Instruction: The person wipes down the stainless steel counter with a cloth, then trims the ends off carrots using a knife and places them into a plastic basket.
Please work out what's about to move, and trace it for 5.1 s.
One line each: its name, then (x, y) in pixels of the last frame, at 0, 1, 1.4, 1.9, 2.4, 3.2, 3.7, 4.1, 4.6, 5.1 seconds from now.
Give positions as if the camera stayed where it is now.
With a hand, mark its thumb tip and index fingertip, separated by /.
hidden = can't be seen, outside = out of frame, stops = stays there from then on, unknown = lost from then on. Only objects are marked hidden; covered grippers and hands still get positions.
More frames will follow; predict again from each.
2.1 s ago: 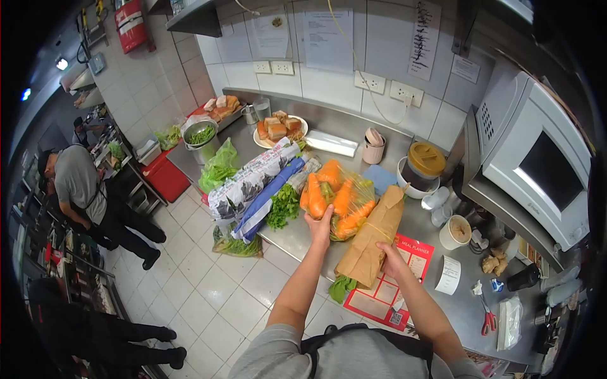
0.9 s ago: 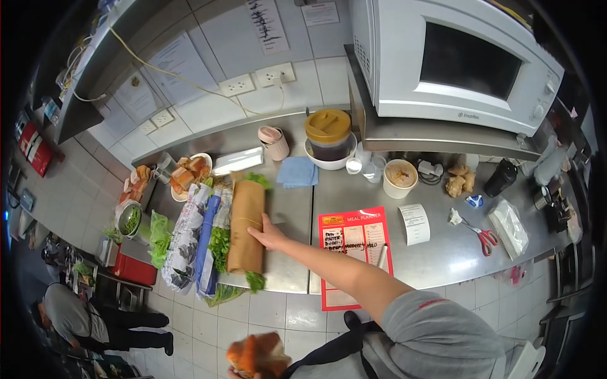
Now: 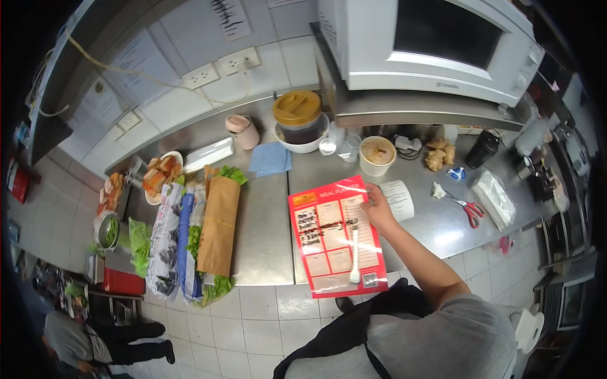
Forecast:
yellow plastic bag of carrots: hidden (332, 362) outside outside outside (221, 339) (232, 337) (237, 331) (241, 328) (277, 350)
red meal planner board: (337, 237) (272, 213) stops
white marker pen: (355, 256) (355, 256) (355, 256) (355, 256) (355, 256) (355, 256) (355, 256) (234, 335) (217, 348) (201, 304)
left hand: (307, 346)/(291, 343) (341, 370)/(329, 374) outside outside outside (219, 343)/(215, 338) (226, 335)/(225, 333) (238, 338)/(238, 340) (220, 353)/(221, 357) (201, 324)/(201, 320)
right hand: (361, 205)/(361, 185) (302, 194)/(299, 183) (310, 191)/(309, 181) (304, 351)/(303, 347) (231, 378)/(212, 378) (225, 342)/(227, 340) (231, 341)/(234, 340) (236, 337)/(239, 336) (246, 340)/(252, 340) (281, 364)/(281, 364)

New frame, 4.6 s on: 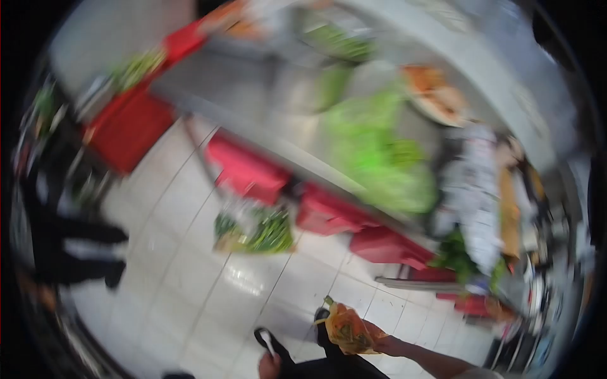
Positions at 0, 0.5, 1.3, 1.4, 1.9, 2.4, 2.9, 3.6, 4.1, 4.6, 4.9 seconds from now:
yellow plastic bag of carrots: (349, 329) (423, 360) (545, 330) (556, 311) (513, 272) (538, 280) stops
white marker pen: (268, 344) (528, 292) hidden hidden hidden hidden hidden hidden hidden hidden hidden
crumpled white tissue: hidden (531, 276) (531, 276) (531, 276) (531, 276) (529, 271) (531, 230) (513, 217) stops
plastic pack of white napkins: hidden (537, 297) (537, 297) (537, 297) (537, 297) (537, 297) (537, 297) (543, 300) (576, 283) hidden hidden
left hand: (277, 354)/(272, 359) (526, 315)/(519, 313) (522, 302)/(508, 306) (529, 286)/(515, 295) (529, 283)/(532, 269) (550, 297)/(554, 290) (555, 248)/(552, 236) (553, 299)/(558, 289) unknown
right hand: (372, 349)/(373, 350) (447, 375)/(441, 376) unknown

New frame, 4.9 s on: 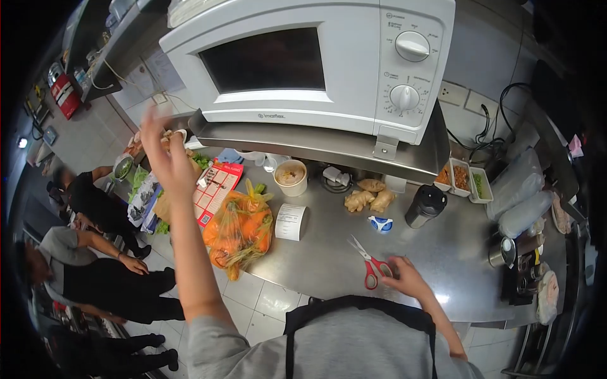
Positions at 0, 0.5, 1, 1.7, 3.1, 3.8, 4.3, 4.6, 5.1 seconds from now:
red-handled scissors: (372, 264) (412, 269) (571, 269) hidden hidden hidden hidden hidden hidden
white paper receipt: (290, 222) (298, 225) (384, 238) (363, 256) hidden (321, 263) stops
white charger with black cable: (336, 177) (336, 177) (336, 177) (336, 177) (327, 182) (415, 273) (412, 267) (411, 264) (412, 269)
left hand: (176, 135)/(170, 112) (298, 232)/(283, 212) (379, 257)/(393, 241) (364, 281)/(376, 263) (260, 253)/(268, 237) (283, 227)/(297, 216) (364, 185)/(370, 174) (411, 178)/(408, 168) (405, 190)/(397, 172)
right hand: (383, 282)/(390, 258) (418, 282)/(422, 264) (574, 277)/(582, 268) (551, 226)/(555, 220) (321, 191)/(333, 168) (408, 273)/(426, 266) (402, 272)/(424, 264) (401, 270)/(423, 262) (405, 243)/(426, 240)

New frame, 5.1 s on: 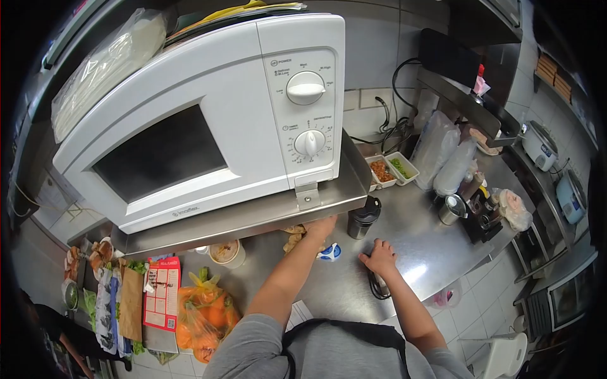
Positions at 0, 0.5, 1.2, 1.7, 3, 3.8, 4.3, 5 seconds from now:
white rectangular plastic container: hidden (286, 266) (279, 293) (278, 293) hidden (319, 215) (324, 199) hidden
ginger root piece: (318, 241) (317, 247) (277, 300) (276, 299) hidden hidden hidden hidden
ginger root piece: (292, 243) (290, 247) (288, 254) (283, 286) hidden hidden hidden hidden
ginger root piece: (297, 228) (297, 228) (297, 228) (297, 228) hidden (314, 202) hidden hidden
black lidded tumbler: (362, 217) (362, 217) (362, 217) (362, 217) (359, 209) (426, 190) stops
left hand: (337, 212)/(321, 199) (256, 266)/(280, 265) (261, 293)/(283, 299) (260, 293)/(281, 296) (314, 232)/(325, 233) (305, 220)/(314, 224) (311, 224)/(311, 216) (283, 268)/(260, 266)
right hand: (361, 257)/(378, 243) (320, 258)/(316, 235) (298, 259)/(281, 252) (281, 290)/(268, 269) (355, 220)/(374, 194) (406, 174)/(426, 158) (325, 211)/(323, 205) (299, 239)/(293, 232)

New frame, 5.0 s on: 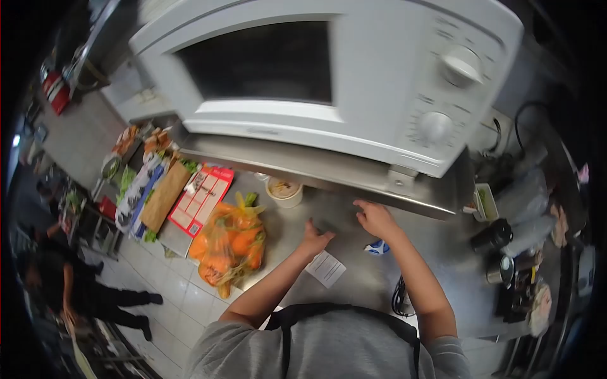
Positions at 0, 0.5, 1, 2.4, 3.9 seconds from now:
white paper receipt: (325, 269) (325, 269) (325, 269) (321, 275) (481, 342)
paper cup of food: (285, 191) (286, 186) (309, 188) hidden hidden
clear plastic cup lid: hidden (329, 177) (307, 183) hidden hidden
blue and white correction tape: (377, 247) (377, 247) (377, 247) (446, 275) (480, 369)
left hand: (330, 232)/(309, 218) (297, 201)/(259, 182) (312, 199)/(282, 181) (309, 279)/(309, 263) (490, 347)/(492, 345)
right hand: (361, 214)/(358, 204) (321, 187)/(323, 173) (317, 191)/(323, 183) (458, 274)/(449, 269) (490, 368)/(488, 368)

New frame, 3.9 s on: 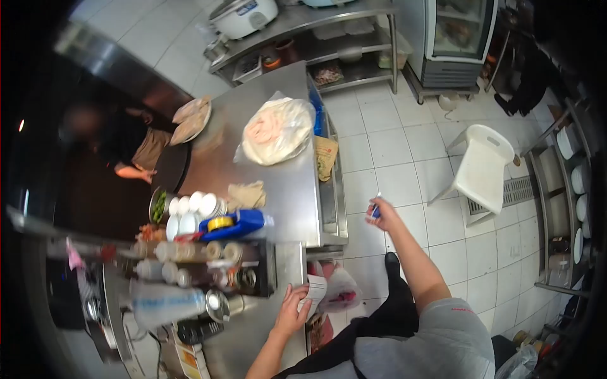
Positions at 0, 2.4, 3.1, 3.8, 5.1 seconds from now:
white paper receipt: (314, 294) hidden hidden hidden outside
stainless steel drawer: (330, 166) (322, 175) (326, 173) hidden hidden
right hand: (370, 200)/(371, 202) (304, 189)/(304, 189) (322, 171)/(328, 168) (352, 168)/(353, 168) outside

